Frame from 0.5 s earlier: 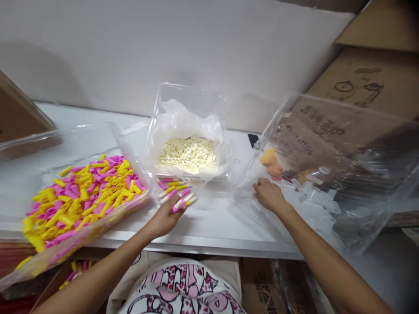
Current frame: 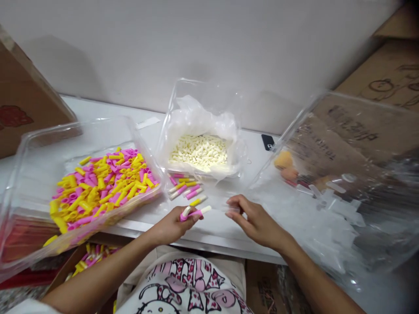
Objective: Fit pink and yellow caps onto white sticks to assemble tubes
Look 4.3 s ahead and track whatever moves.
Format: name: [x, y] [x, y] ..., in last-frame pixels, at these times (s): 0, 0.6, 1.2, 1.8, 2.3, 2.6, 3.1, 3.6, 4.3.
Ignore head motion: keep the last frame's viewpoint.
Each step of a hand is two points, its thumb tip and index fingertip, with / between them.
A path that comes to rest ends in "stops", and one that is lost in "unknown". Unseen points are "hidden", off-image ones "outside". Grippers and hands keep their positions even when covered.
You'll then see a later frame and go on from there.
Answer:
pink tube with white tip: [200, 212] [207, 215] [209, 220] [195, 196] hidden hidden hidden hidden hidden
pink tube with white tip: [185, 214] [196, 235] [196, 238] [194, 202] [202, 207] [209, 209] [212, 216] [205, 204] [208, 199]
clear plastic cap: [221, 209] [214, 213] [215, 221] hidden hidden hidden hidden hidden hidden
clear plastic cap: hidden hidden hidden hidden [274, 183] [229, 202] [216, 216] hidden hidden
left hand: [204, 215]/[203, 222] [204, 222]/[201, 226] [208, 226]/[200, 226] [195, 200]/[198, 191] [209, 210]/[204, 218] [212, 213]/[212, 222] [209, 225]/[201, 225] [202, 206]/[201, 203] [122, 176]/[122, 177]
right hand: [232, 214]/[228, 206] [212, 213]/[214, 222] [212, 208]/[220, 228] [271, 197]/[272, 197] [269, 185]/[269, 185] [229, 206]/[231, 199] [214, 208]/[223, 225] [246, 199]/[248, 207] [250, 175]/[253, 180]

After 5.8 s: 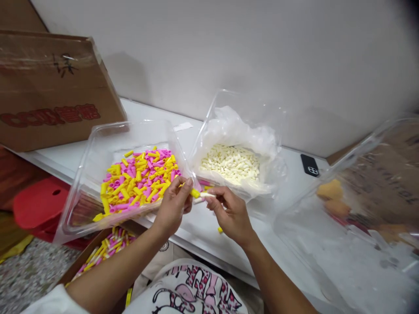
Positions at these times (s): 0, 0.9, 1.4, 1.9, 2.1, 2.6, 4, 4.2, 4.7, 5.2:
yellow tube: [195, 193] [199, 202] [190, 204] [151, 178] [150, 163] [181, 182] [180, 200] [157, 170] [151, 170] [180, 186]
pink tube: hidden hidden hidden hidden hidden [198, 187] [190, 202] [165, 169] [157, 166] [191, 185]
white stick: [208, 195] [209, 204] [202, 202] [155, 175] [153, 159] [182, 175] [184, 198] hidden hidden hidden
left hand: [194, 180]/[189, 190] [198, 191]/[195, 202] [192, 206]/[189, 208] [153, 185]/[148, 185] [162, 171]/[157, 174] [197, 184]/[192, 189] [193, 204]/[186, 210] [165, 180]/[162, 181] [164, 175]/[159, 180] [199, 193]/[198, 200]
right hand: [208, 199]/[206, 195] [211, 209]/[209, 206] [209, 197]/[207, 190] [241, 180]/[240, 178] [243, 173]/[242, 176] [210, 193]/[212, 191] [201, 203]/[196, 202] [229, 171]/[230, 170] [248, 176]/[245, 173] [215, 177]/[214, 186]

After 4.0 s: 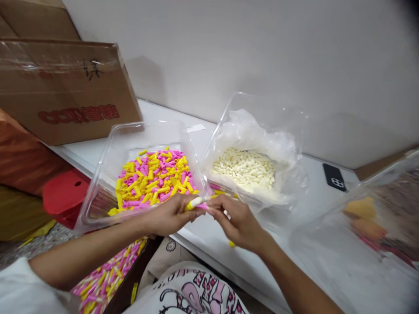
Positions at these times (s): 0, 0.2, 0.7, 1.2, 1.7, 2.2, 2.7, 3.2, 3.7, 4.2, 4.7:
yellow tube: [192, 204] [170, 171] [165, 170] [193, 190] [202, 209] [164, 186] [162, 189] [167, 172] [189, 196] [216, 235] [220, 224]
pink tube: [202, 207] [178, 170] [171, 167] [204, 189] [214, 205] [168, 181] [165, 184] [171, 165] [200, 195] [226, 228] [227, 221]
yellow tube: hidden hidden hidden [213, 195] [219, 208] [201, 194] [187, 182] [175, 172] [206, 195] [232, 222] [233, 219]
pink tube: hidden hidden hidden hidden hidden hidden hidden hidden [215, 201] [239, 231] [239, 232]
white stick: hidden hidden hidden hidden hidden hidden hidden [230, 165] [224, 197] [245, 229] [250, 233]
left hand: [206, 209]/[198, 215] [178, 181]/[174, 182] [177, 176]/[172, 181] [212, 198]/[210, 205] [220, 216]/[207, 221] [165, 189]/[164, 189] [161, 192]/[157, 191] [182, 182]/[176, 183] [215, 205]/[210, 207] [238, 238]/[230, 240] [243, 235]/[232, 233]
right hand: [214, 209]/[208, 207] [244, 177]/[244, 176] [263, 183]/[259, 180] [230, 184]/[228, 192] [223, 202]/[220, 210] [256, 176]/[257, 183] [240, 173]/[239, 173] [227, 170]/[226, 168] [229, 196]/[228, 198] [247, 229]/[244, 232] [316, 244]/[310, 242]

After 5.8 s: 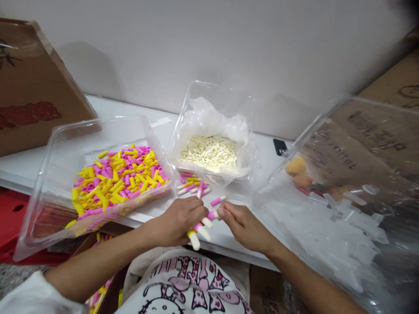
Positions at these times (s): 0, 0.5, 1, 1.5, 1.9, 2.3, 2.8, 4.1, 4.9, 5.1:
yellow tube: [194, 239] [192, 238] [191, 220] [195, 254] [191, 202] [181, 193] [182, 208] [197, 209] [197, 210] [196, 215]
pink tube: [202, 231] [201, 233] [200, 214] [205, 249] [196, 197] [185, 183] [190, 204] [200, 205] [211, 205] [212, 212]
yellow tube: [206, 222] [205, 224] [210, 213] [209, 238] [204, 225] [201, 216] [197, 205] hidden hidden hidden
pink tube: [211, 215] [211, 217] [212, 221] [213, 227] hidden hidden hidden hidden hidden hidden
clear plastic cap: hidden hidden hidden hidden hidden hidden hidden hidden [229, 201] [221, 209]
left hand: [202, 227]/[203, 224] [201, 230]/[203, 223] [208, 226]/[199, 228] [203, 234]/[201, 234] [185, 200]/[195, 191] [186, 193]/[188, 187] [198, 210]/[192, 217] [189, 205]/[203, 191] [213, 209]/[202, 218] [212, 216]/[205, 225]
right hand: [218, 210]/[221, 222] [214, 213]/[223, 229] [218, 226]/[221, 221] [212, 221]/[225, 241] [282, 200]/[282, 202] [278, 200]/[273, 200] [236, 204]/[233, 198] [277, 205]/[276, 205] [232, 204]/[229, 199] [224, 210]/[220, 206]

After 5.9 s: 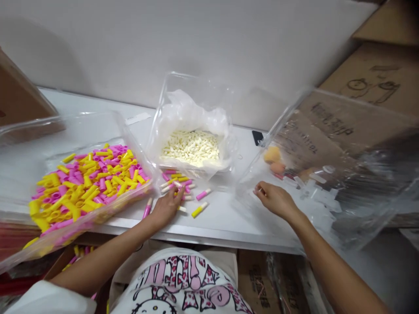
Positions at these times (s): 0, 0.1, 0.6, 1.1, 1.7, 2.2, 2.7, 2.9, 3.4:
pink tube with white tip: [204, 194] [204, 194] [204, 194] [204, 194] [202, 196] [198, 218] hidden hidden hidden
yellow tube: [181, 208] [181, 206] [188, 202] [194, 213] [179, 212] [155, 204] hidden hidden hidden
clear plastic cap: hidden hidden [244, 187] [204, 208] hidden hidden hidden hidden hidden
bunch of pink and yellow tubes: [178, 183] [178, 183] [178, 183] [178, 183] [178, 183] [178, 183] [180, 196] [180, 196] [185, 196]
left hand: [173, 203]/[184, 189] [173, 203]/[184, 188] [192, 205]/[187, 214] [196, 217]/[195, 228] [170, 220]/[175, 214] [154, 208]/[152, 207] [166, 200]/[174, 183] [168, 198]/[175, 182] [169, 196]/[177, 184]
right hand: [255, 193]/[255, 194] [261, 193]/[257, 191] [245, 185]/[244, 186] [209, 209]/[203, 205] [202, 202]/[201, 207] [206, 216]/[200, 213] [191, 202]/[184, 194] [185, 206]/[180, 200] [200, 209]/[193, 190]

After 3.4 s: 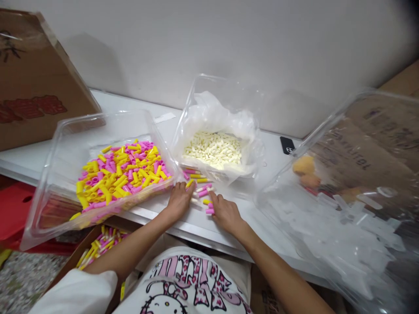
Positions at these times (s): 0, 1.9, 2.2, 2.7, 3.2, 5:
bunch of pink and yellow tubes: [203, 197] [51, 296] hidden hidden hidden hidden
small bunch of mostly yellow tubes: [195, 176] [195, 176] [195, 176] [202, 178] [208, 186] [69, 271]
right hand: [215, 213]/[210, 192] [98, 268]/[105, 245] [184, 211]/[185, 201] [208, 187]/[216, 172] [209, 189]/[210, 177] [82, 267]/[85, 248]

